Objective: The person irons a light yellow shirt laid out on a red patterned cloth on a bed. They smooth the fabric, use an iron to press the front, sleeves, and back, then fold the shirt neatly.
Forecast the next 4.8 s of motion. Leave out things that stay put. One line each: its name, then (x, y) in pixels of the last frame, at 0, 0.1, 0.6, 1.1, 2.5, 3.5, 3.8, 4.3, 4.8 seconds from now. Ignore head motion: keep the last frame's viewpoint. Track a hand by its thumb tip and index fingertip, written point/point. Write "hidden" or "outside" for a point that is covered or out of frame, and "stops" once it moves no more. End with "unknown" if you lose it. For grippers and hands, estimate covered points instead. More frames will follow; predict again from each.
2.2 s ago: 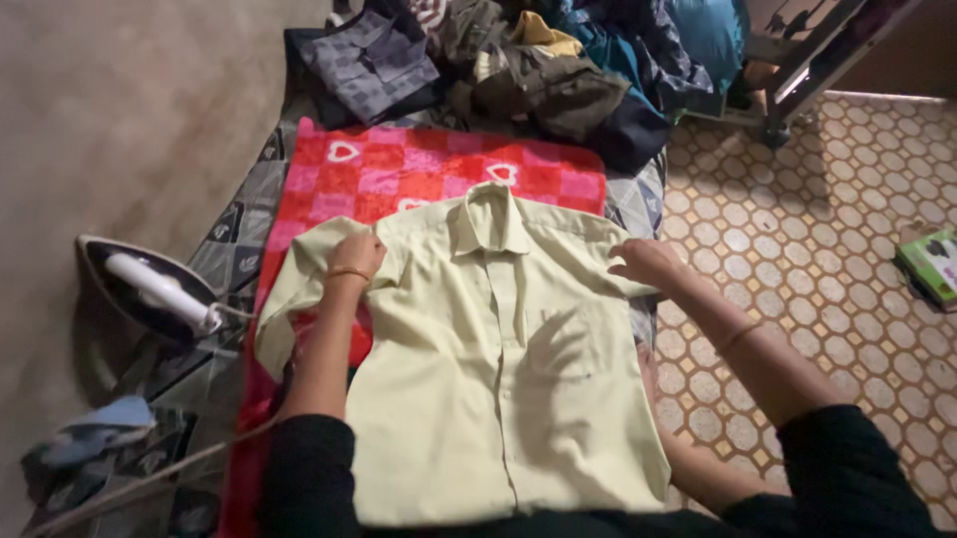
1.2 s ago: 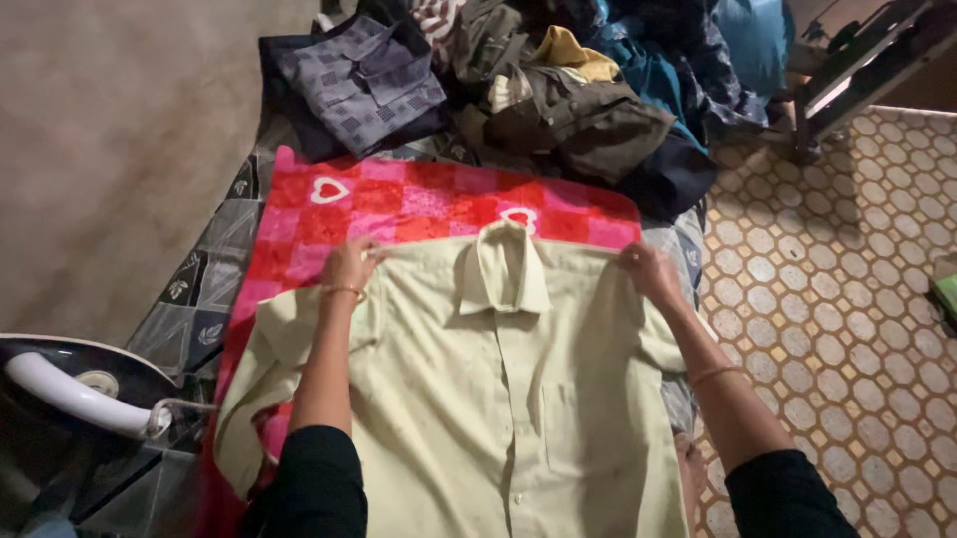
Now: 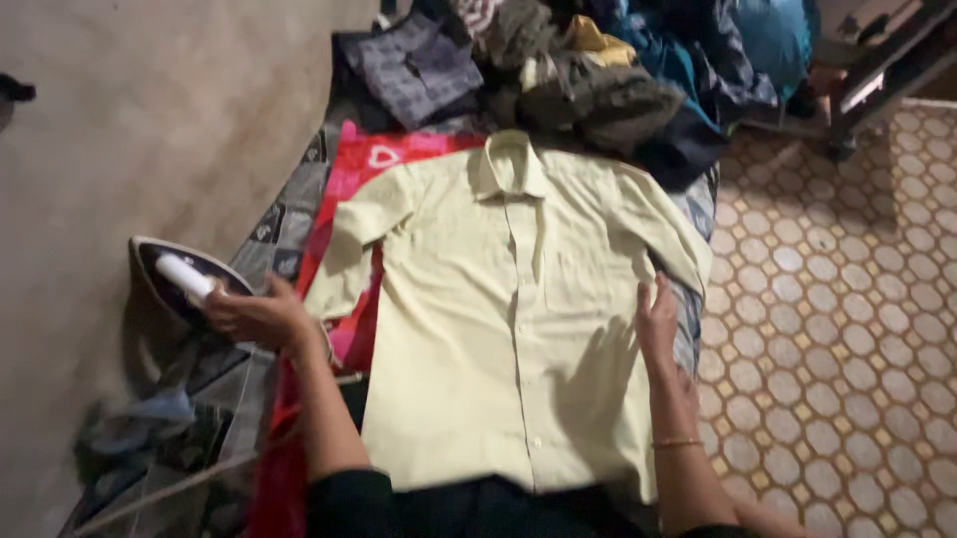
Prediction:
black and white iron: (194, 284) (195, 289) (233, 254) (107, 133) (323, 285) (161, 195) (299, 223) (472, 340) (464, 332)
left hand: (275, 274)/(229, 283) (242, 291)/(200, 301) (235, 241)/(216, 243) (182, 171)/(67, 110) (397, 302)/(389, 296) (172, 200)/(138, 198) (310, 228)/(295, 231) (481, 305)/(481, 321) (376, 245)/(361, 235)
right hand: (643, 285)/(658, 273) (652, 287)/(667, 278) (675, 306)/(689, 292) (671, 309)/(682, 294) (377, 337)/(382, 291) (361, 289)/(351, 277) (452, 286)/(440, 282) (482, 326)/(487, 318) (465, 334)/(485, 309)

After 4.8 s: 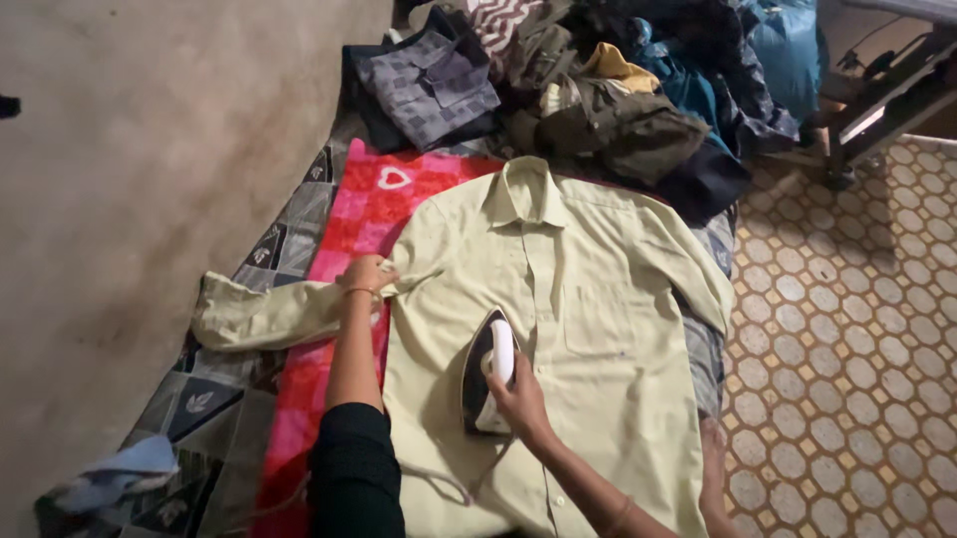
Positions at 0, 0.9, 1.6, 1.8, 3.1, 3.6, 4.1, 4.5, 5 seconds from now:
black and white iron: (492, 374) (494, 346) (483, 279) (487, 279) (465, 228) (462, 240) (476, 264) (494, 284) (489, 308)
left hand: (394, 267)/(377, 255) (410, 311)/(392, 274) (425, 283)/(419, 260) (409, 268)/(385, 243) (378, 278)/(360, 258) stops
right hand: (491, 373)/(512, 346) (491, 342)/(506, 302) (483, 275)/(491, 240) (489, 274)/(495, 240) (468, 223)/(466, 190) (463, 236)/(462, 204) (476, 258)/(481, 225) (495, 279)/(504, 246) (496, 307)/(502, 272)

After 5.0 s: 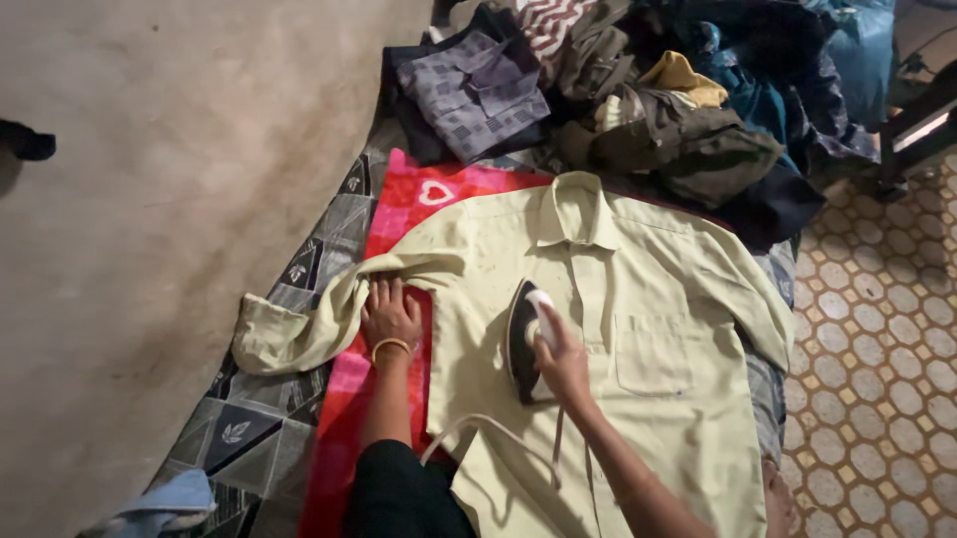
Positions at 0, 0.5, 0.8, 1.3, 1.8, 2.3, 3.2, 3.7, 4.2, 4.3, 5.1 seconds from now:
light yellow shirt: (586, 366) (586, 366) (586, 366) (586, 366) (586, 366) (586, 366) (586, 366) (586, 366) (570, 377) (571, 376) (555, 361)
black and white iron: (534, 341) (501, 350) (489, 332) (470, 351) (476, 396) (514, 450) (547, 466) (670, 404) (636, 420) (640, 419) (631, 396)
left hand: (410, 298)/(394, 277) (411, 297)/(398, 277) (413, 296)/(398, 276) (418, 307)/(399, 284) (402, 310)/(391, 299) (425, 323)/(416, 324) (430, 336)/(418, 333) (473, 330)/(469, 325) (574, 305)/(560, 305) (569, 307)/(550, 295) (575, 282)/(573, 254)
right hand: (539, 336)/(545, 300) (506, 348)/(503, 310) (490, 334)/(484, 297) (468, 350)/(462, 311) (476, 394)/(465, 356) (521, 449)/(500, 407) (549, 446)/(545, 399) (669, 400)/(682, 359) (634, 420)/(642, 378) (634, 420)/(641, 377) (627, 393)/(632, 353)

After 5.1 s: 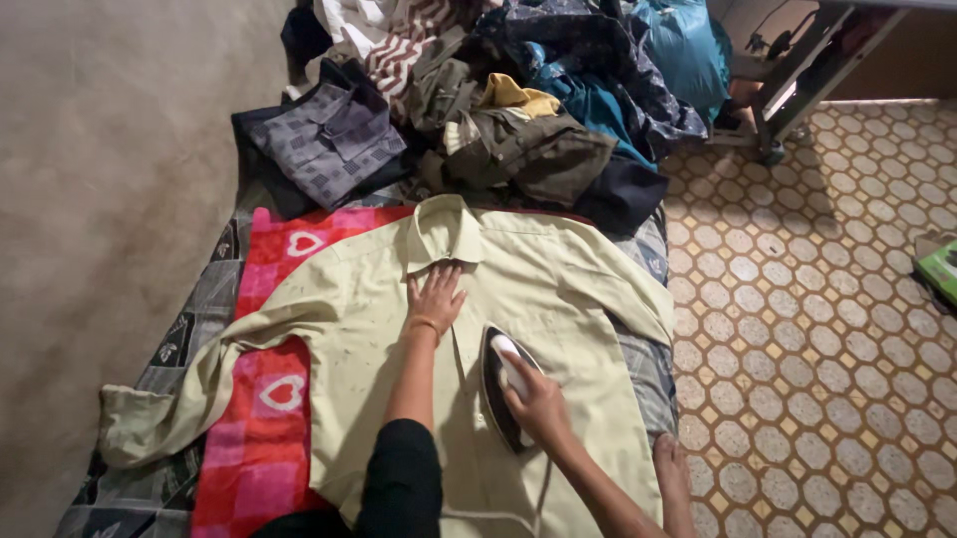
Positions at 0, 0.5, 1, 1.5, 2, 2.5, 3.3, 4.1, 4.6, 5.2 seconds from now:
black and white iron: (511, 389) (509, 362) (530, 309) (528, 262) (511, 254) (502, 256) (499, 236) (507, 264) (488, 346) (215, 443)
left hand: (463, 293)/(457, 267) (415, 368)/(396, 341) (414, 365)/(394, 332) (296, 359)/(298, 377) (303, 357)/(303, 377) (385, 352)/(368, 314) (385, 356)/(368, 315) (383, 360)/(371, 323) (436, 335)/(438, 335) (291, 424)/(265, 419)
right hand: (508, 386)/(506, 348) (499, 351)/(503, 315) (523, 295)/(532, 263) (526, 248)/(535, 218) (513, 244)/(514, 211) (506, 252)/(498, 220) (496, 227)/(504, 198) (505, 254)/(511, 224) (476, 325)/(485, 274) (385, 461)/(378, 397)

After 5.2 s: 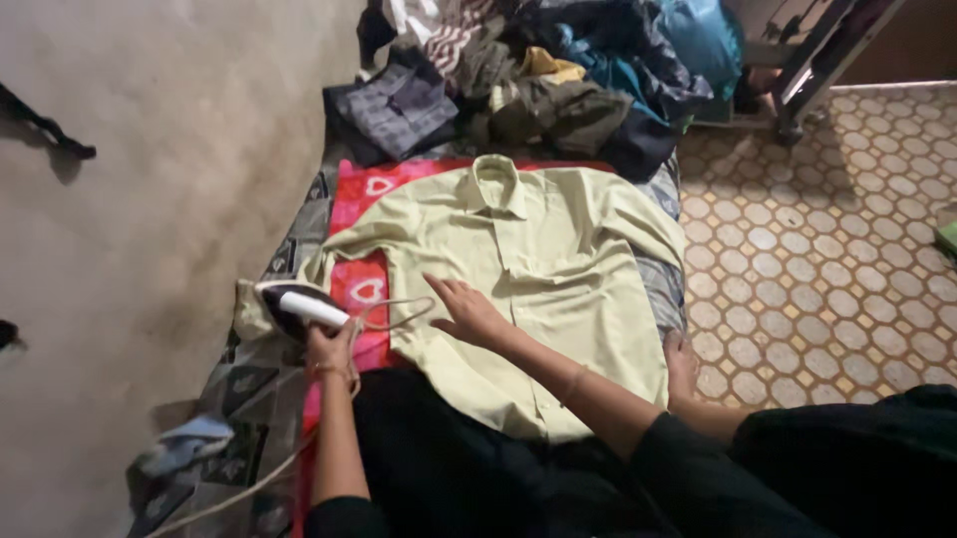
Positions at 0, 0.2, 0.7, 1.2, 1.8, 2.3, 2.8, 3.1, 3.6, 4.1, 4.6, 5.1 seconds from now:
light yellow shirt: (511, 296) (511, 296) (511, 296) (511, 296) (511, 296) (499, 303) (498, 301) (502, 291) (598, 60) (628, 81) (541, 299) (525, 314)
black and white iron: (304, 311) (300, 303) (270, 320) (264, 337) (251, 325) stops
left hand: (356, 312)/(335, 310) (349, 306)/(328, 308) (320, 302)/(295, 307) (322, 313)/(278, 328) (403, 219)/(397, 214) (398, 192)/(388, 183) (381, 163)/(376, 167) (381, 135)/(377, 139) outside (392, 27)/(396, 22) (371, 269)/(373, 268) (454, 234)/(450, 213)
right hand: (432, 325)/(428, 273) (458, 326)/(451, 288) (481, 314)/(477, 287) (513, 306)/(509, 285) (550, 221)/(549, 209) (563, 173)/(563, 167) (571, 166)/(572, 164) (609, 139)/(608, 134) (688, 74)/(686, 70) (603, 243)/(601, 239) (534, 432)/(533, 432) (614, 170)/(607, 158)

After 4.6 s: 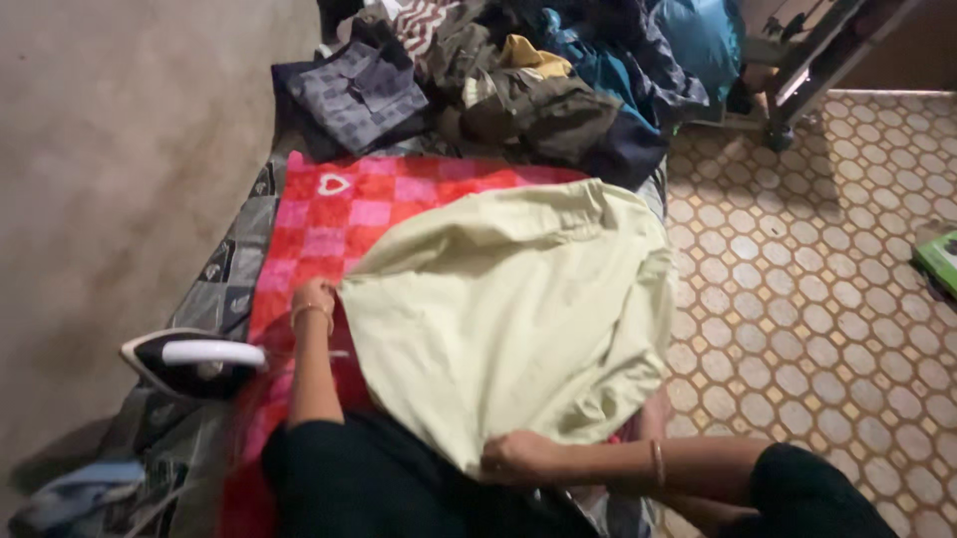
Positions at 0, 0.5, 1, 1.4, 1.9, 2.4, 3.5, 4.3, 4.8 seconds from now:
light yellow shirt: (516, 314) (493, 315) (487, 301) (492, 309) (457, 223) (457, 227) (450, 274) (437, 256) (427, 262)
left hand: (330, 277)/(333, 276) (425, 241)/(421, 218) (330, 202)/(311, 212) (347, 262)/(335, 266) (259, 158)/(249, 158) (418, 332)/(421, 309) (349, 345)/(342, 327) (262, 272)/(237, 260) (298, 187)/(280, 196)
right hand: (495, 475)/(495, 474) (601, 181)/(595, 166) (584, 189)/(591, 185) (550, 207)/(558, 189) (530, 111)/(538, 96) (536, 251)/(536, 231) (535, 332)/(531, 326) (641, 293)/(658, 291) (485, 183)/(502, 163)

